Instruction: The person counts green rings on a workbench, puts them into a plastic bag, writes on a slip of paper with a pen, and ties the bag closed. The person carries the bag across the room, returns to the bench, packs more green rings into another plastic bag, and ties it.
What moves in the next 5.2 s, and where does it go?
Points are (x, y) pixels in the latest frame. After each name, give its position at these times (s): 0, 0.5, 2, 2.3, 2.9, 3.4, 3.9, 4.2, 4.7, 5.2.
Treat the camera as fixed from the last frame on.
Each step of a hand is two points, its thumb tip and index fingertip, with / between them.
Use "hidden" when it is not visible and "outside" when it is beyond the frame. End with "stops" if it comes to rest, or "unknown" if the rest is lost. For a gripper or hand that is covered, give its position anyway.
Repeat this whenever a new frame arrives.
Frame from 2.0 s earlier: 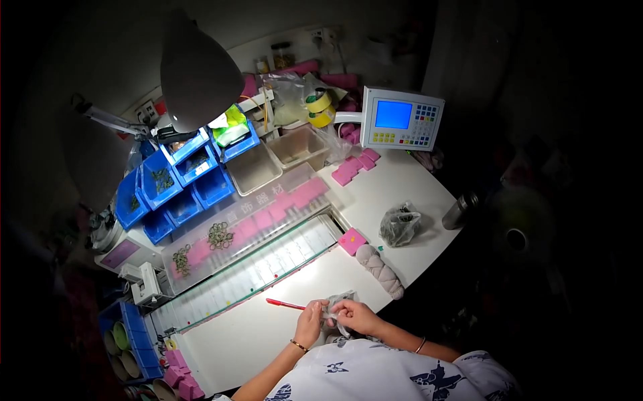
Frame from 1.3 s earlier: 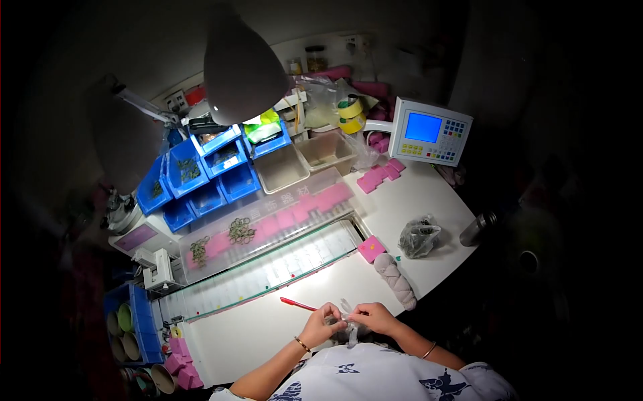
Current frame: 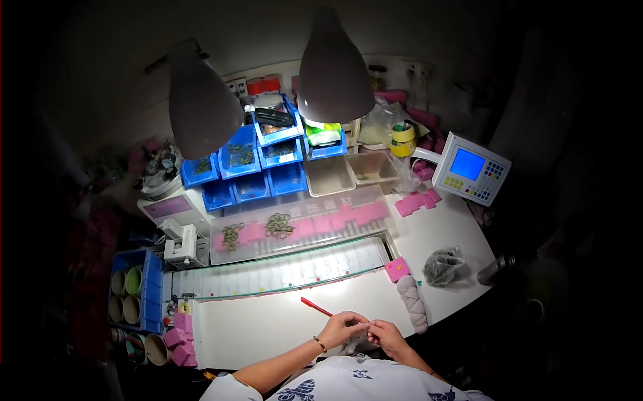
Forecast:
clear plastic bag of green rings: (359, 341) (357, 321) (355, 331) stops
left hand: (365, 327)/(363, 326) (345, 316)/(340, 315) (353, 323)/(353, 324) (351, 320)/(350, 320) (352, 319)/(350, 318) (351, 321)/(353, 317) (351, 317)/(349, 315) (351, 320)/(347, 323) (355, 317)/(353, 315) (355, 318)/(357, 315)
right hand: (369, 327)/(365, 330) (367, 325)/(369, 327) (357, 325)/(357, 321) (356, 324)/(356, 322) (355, 322)/(356, 321) (357, 320)/(360, 320) (357, 318)/(361, 318) (357, 318)/(359, 318) (358, 319)/(358, 320) (363, 315)/(362, 319)

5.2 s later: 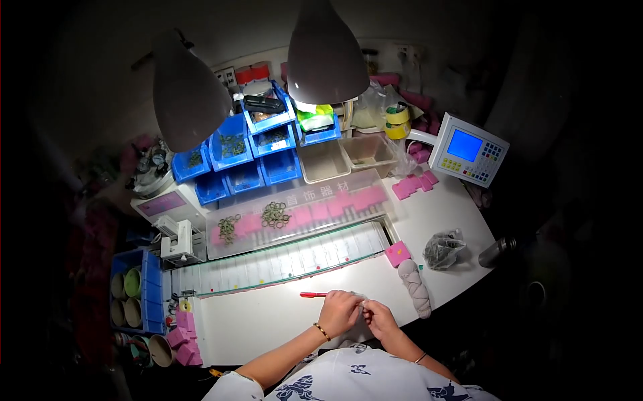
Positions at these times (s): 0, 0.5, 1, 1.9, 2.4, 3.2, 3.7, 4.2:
clear plastic bag of green rings: (359, 321) (357, 314) (355, 315) (353, 317) (352, 314) (348, 331) (401, 340) (467, 371)
left hand: (358, 306)/(360, 303) (353, 305)/(353, 302) (350, 305)/(349, 303) (347, 305)/(346, 304) (341, 306)/(339, 304) (347, 319)/(347, 315) (363, 309)/(364, 305) (441, 324)/(443, 321)
right hand: (366, 303)/(365, 307) (359, 304)/(359, 309) (355, 305)/(353, 308) (352, 306)/(351, 309) (355, 314)/(356, 315) (352, 321)/(356, 319) (418, 337)/(420, 337) (462, 378)/(459, 380)

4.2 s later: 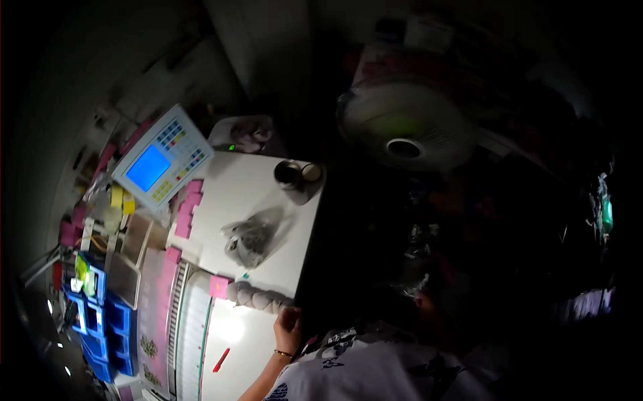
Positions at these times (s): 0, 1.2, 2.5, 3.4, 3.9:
clear plastic bag of green rings: (410, 283) (492, 102) (437, 59) hidden hidden
left hand: (299, 316)/(299, 312) (344, 259)/(341, 261) (354, 250)/(351, 257) (314, 321)/(314, 331) (282, 375)/(284, 373)
right hand: (412, 294)/(411, 297) (509, 102)/(508, 106) (452, 62)/(454, 66) (298, 60)/(292, 61) (244, 308)/(237, 299)

